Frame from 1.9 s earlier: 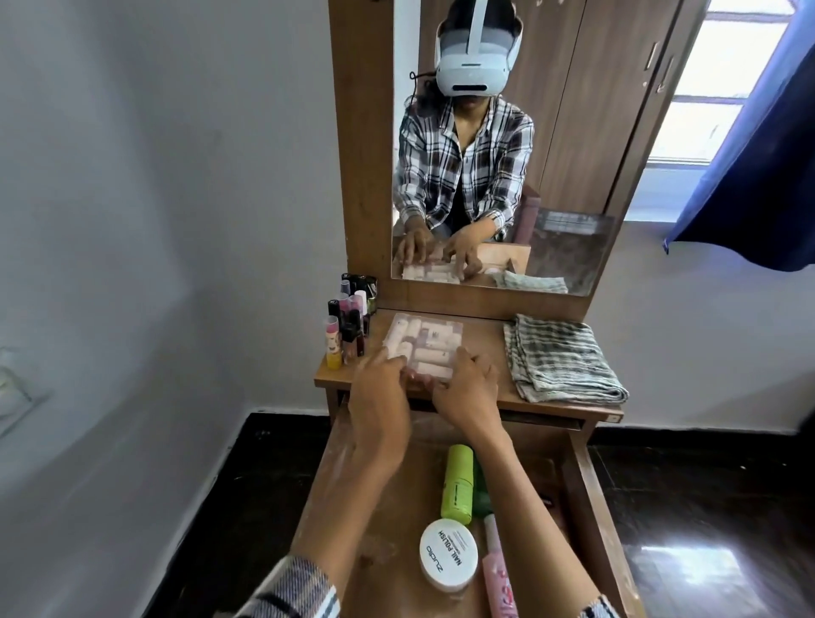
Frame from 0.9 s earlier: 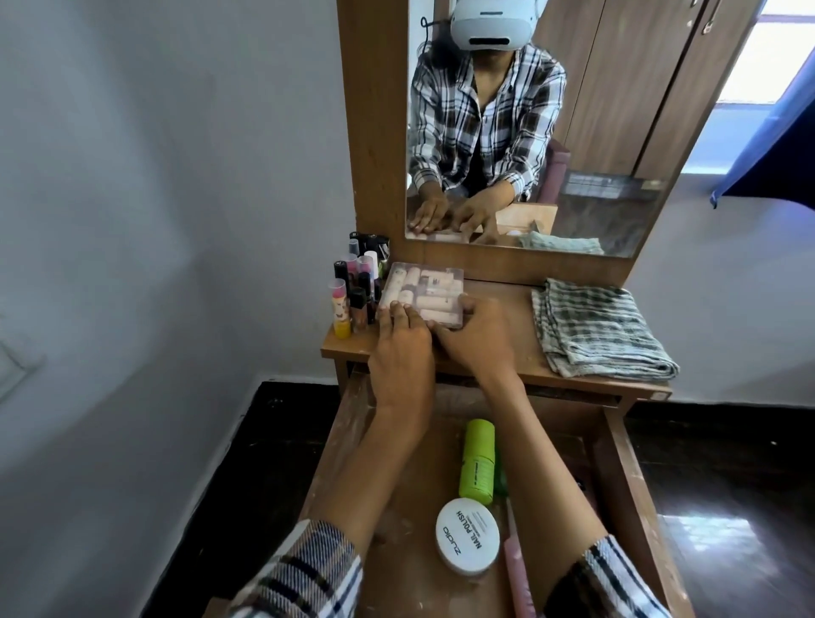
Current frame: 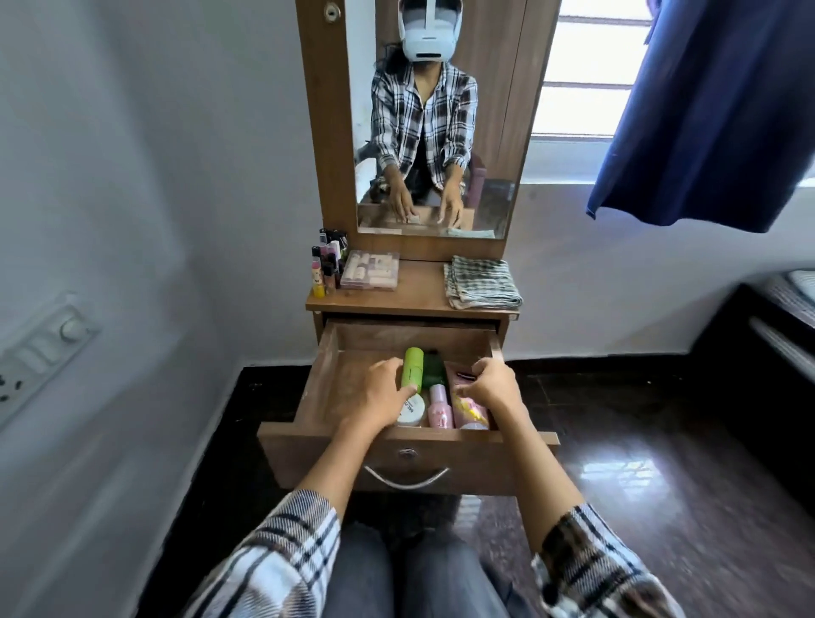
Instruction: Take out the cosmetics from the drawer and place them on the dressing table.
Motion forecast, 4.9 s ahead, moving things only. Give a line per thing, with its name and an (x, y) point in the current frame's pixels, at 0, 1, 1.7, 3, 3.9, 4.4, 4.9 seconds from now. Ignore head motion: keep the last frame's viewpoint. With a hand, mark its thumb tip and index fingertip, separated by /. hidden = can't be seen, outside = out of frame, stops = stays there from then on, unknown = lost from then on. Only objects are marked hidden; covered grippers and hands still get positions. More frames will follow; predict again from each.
round white jar: (411, 409) (415, 408) (405, 343) (414, 287) (415, 277) stops
pink Vaseline tube: (467, 400) (465, 388) (460, 289) (419, 215) stops
left hand: (413, 382)/(399, 360) (416, 420)/(402, 367) (425, 353)/(393, 329) (414, 294)/(409, 291) (417, 342)/(404, 335) (417, 378)/(393, 377) (420, 378)/(391, 374)
right hand: (456, 391)/(472, 377) (468, 406)/(480, 397) (432, 338)/(471, 326) (396, 256)/(435, 226) (435, 307)/(450, 296) (427, 393)/(447, 384) (431, 403)/(448, 401)

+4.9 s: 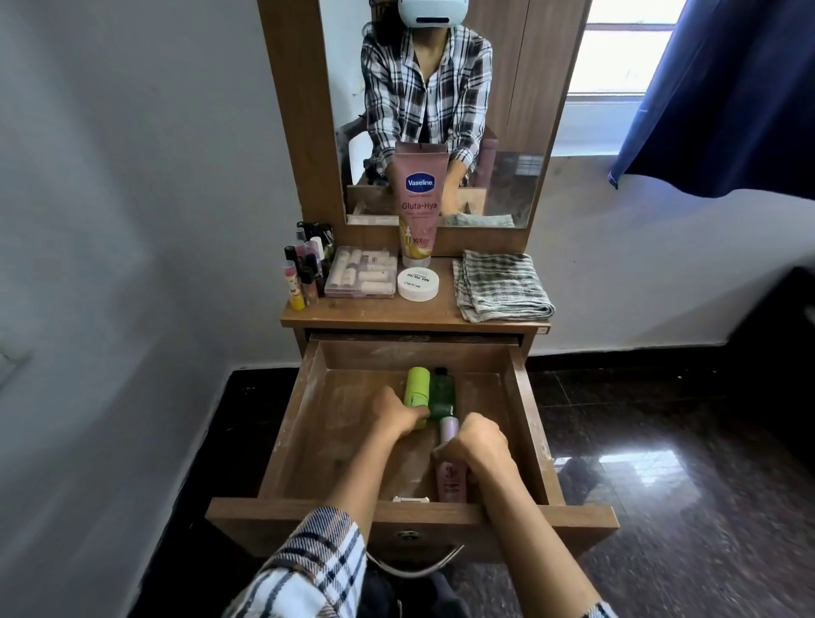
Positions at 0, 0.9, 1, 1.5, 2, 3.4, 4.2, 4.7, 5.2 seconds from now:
lime green bottle: (416, 392) (360, 302) (352, 288) (345, 282) (345, 280) (336, 281) stops
small pink bottle with pale cap: (450, 466) (437, 332) (429, 307) (381, 275) (373, 268) stops
green glass bottle with black cap: (442, 394) (442, 394) (442, 394) (442, 394) (442, 394) (442, 399) (435, 388) (428, 284) (417, 284)
left hand: (426, 406)/(391, 398) (379, 327)/(360, 323) (367, 311)/(344, 302) (355, 301)/(334, 289) (354, 301)/(331, 290) (422, 388)/(417, 390) (424, 396)/(418, 386) (409, 291)/(405, 278) (397, 293)/(398, 274)
right hand: (440, 441)/(461, 435) (423, 331)/(444, 305) (418, 308)/(439, 279) (370, 277)/(389, 249) (369, 296)/(378, 276) (450, 389)/(466, 388) (440, 396)/(446, 386) (432, 296)/(439, 279) (428, 299)/(432, 283)

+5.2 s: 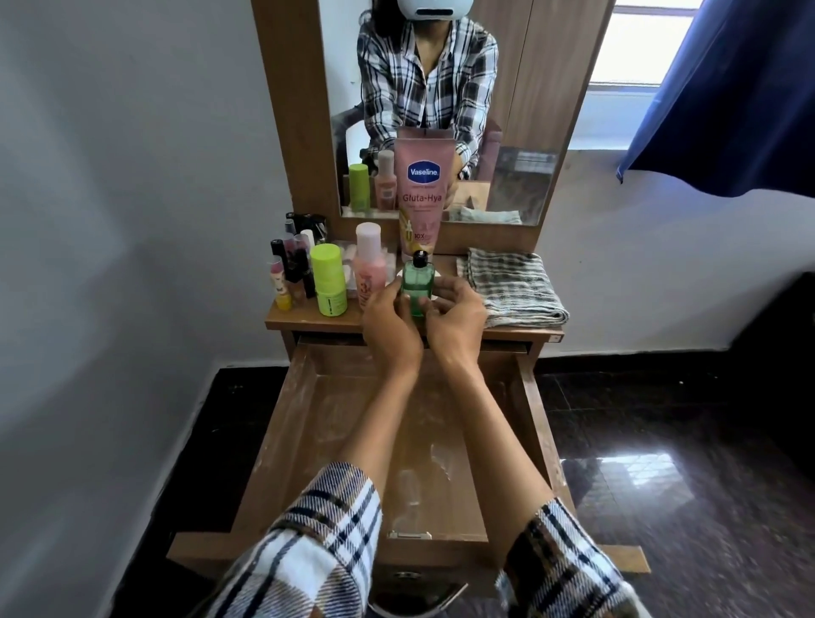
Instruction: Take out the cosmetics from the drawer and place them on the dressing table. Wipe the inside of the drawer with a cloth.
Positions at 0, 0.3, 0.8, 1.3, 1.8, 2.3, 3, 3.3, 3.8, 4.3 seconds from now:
checked cloth: (514, 288) (514, 288) (514, 288) (514, 288) (510, 286) (512, 294) (450, 399) (403, 426) (386, 446) (385, 360)
left hand: (396, 294)/(397, 273) (396, 294)/(396, 278) (425, 301)/(413, 280) (502, 317)/(482, 296) (500, 287)/(487, 276) (503, 306)/(496, 306) (445, 392)/(460, 399) (382, 403)/(421, 427) (339, 394)/(420, 431) (303, 456)/(305, 446)
right hand: (430, 302)/(435, 284) (426, 302)/(431, 288) (467, 292)/(485, 270) (541, 301)/(562, 286) (548, 274)/(556, 275) (529, 297)/(541, 304) (443, 426)/(420, 408) (392, 434)/(373, 438) (406, 426)/(378, 413) (361, 384)/(376, 345)

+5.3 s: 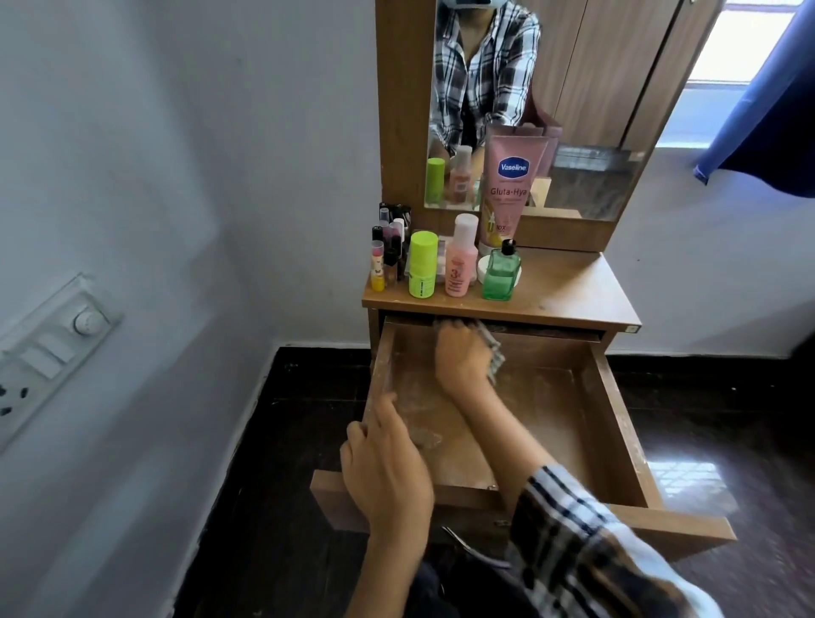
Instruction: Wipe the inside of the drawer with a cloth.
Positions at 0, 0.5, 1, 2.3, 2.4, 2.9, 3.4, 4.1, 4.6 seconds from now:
checked cloth: (484, 347) (473, 351) (471, 344) (570, 351) (548, 353) (441, 342) (561, 352) (566, 396) (607, 442)
left hand: (401, 429)/(390, 400) (404, 418)/(389, 398) (402, 419)/(386, 386) (415, 440)/(401, 396) (412, 438)/(396, 391) (411, 417)/(390, 386) (404, 426)/(389, 386) stops
right hand: (453, 339)/(451, 325) (426, 334)/(425, 326) (434, 331)/(421, 315) (536, 345)/(528, 334) (503, 343)/(499, 333) (392, 329)/(375, 309) (522, 340)/(510, 332) (577, 356)/(572, 344) (622, 452)/(613, 441)

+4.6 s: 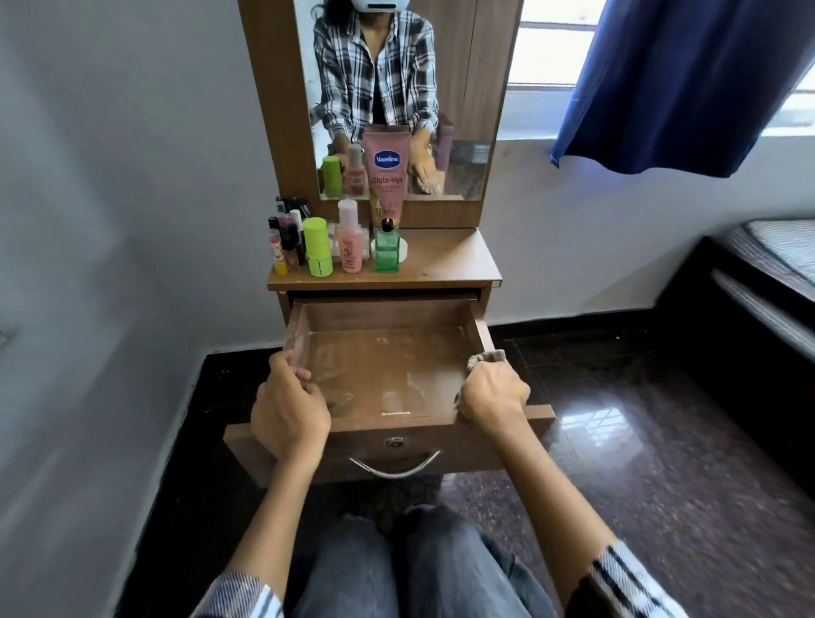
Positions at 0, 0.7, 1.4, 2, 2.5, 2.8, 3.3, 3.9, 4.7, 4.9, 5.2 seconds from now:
checked cloth: (476, 371) (451, 337) (478, 382) (472, 382) (458, 328) (479, 378) (484, 379) (486, 385) (306, 303) (284, 298) (270, 311)
left hand: (302, 383)/(292, 356) (308, 387)/(299, 356) (310, 384)/(301, 361) (311, 385)/(302, 360) (313, 386)/(303, 358) (313, 385)/(304, 359) (310, 385)/(306, 363) (306, 388)/(302, 367) (286, 396)/(267, 389) (286, 399)/(270, 389) (284, 404)/(268, 387)
right hand: (485, 375)/(483, 370) (469, 305)/(465, 303) (489, 376)/(496, 365) (493, 364)/(495, 350) (469, 308)/(471, 302) (485, 373)/(500, 355) (491, 383)/(508, 367) (497, 397)/(510, 381) (321, 300)/(320, 295) (278, 313)/(282, 305) (282, 323)/(279, 309)

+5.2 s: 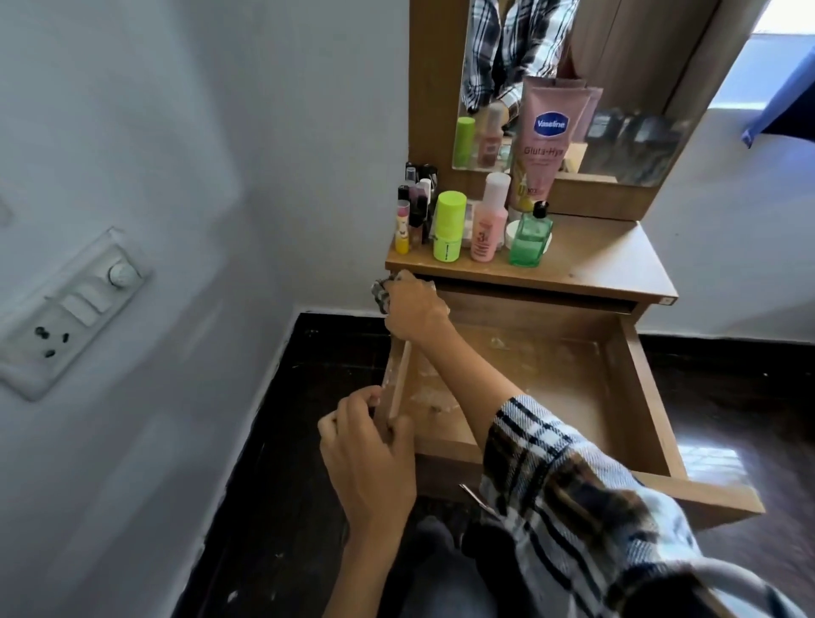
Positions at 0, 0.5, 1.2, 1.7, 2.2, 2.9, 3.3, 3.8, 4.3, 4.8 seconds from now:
checked cloth: (385, 293) (385, 323) (402, 320) (383, 401) (411, 303) (381, 401) (409, 337) (401, 294) (378, 399) (509, 397)
left hand: (399, 410)/(383, 387) (398, 412)/(373, 387) (396, 415)/(367, 386) (465, 446)/(359, 390) (468, 443)/(351, 381) (456, 453)/(367, 383) (464, 447)/(400, 388) (460, 446)/(373, 382) (447, 452)/(368, 405) (462, 445)/(366, 390)
right hand: (397, 308)/(393, 291) (399, 338)/(392, 314) (399, 321)/(403, 316) (397, 415)/(404, 417) (415, 301)/(419, 291) (394, 412)/(390, 393) (414, 331)/(413, 316) (416, 285)/(412, 271) (398, 399)/(391, 393) (505, 388)/(497, 359)

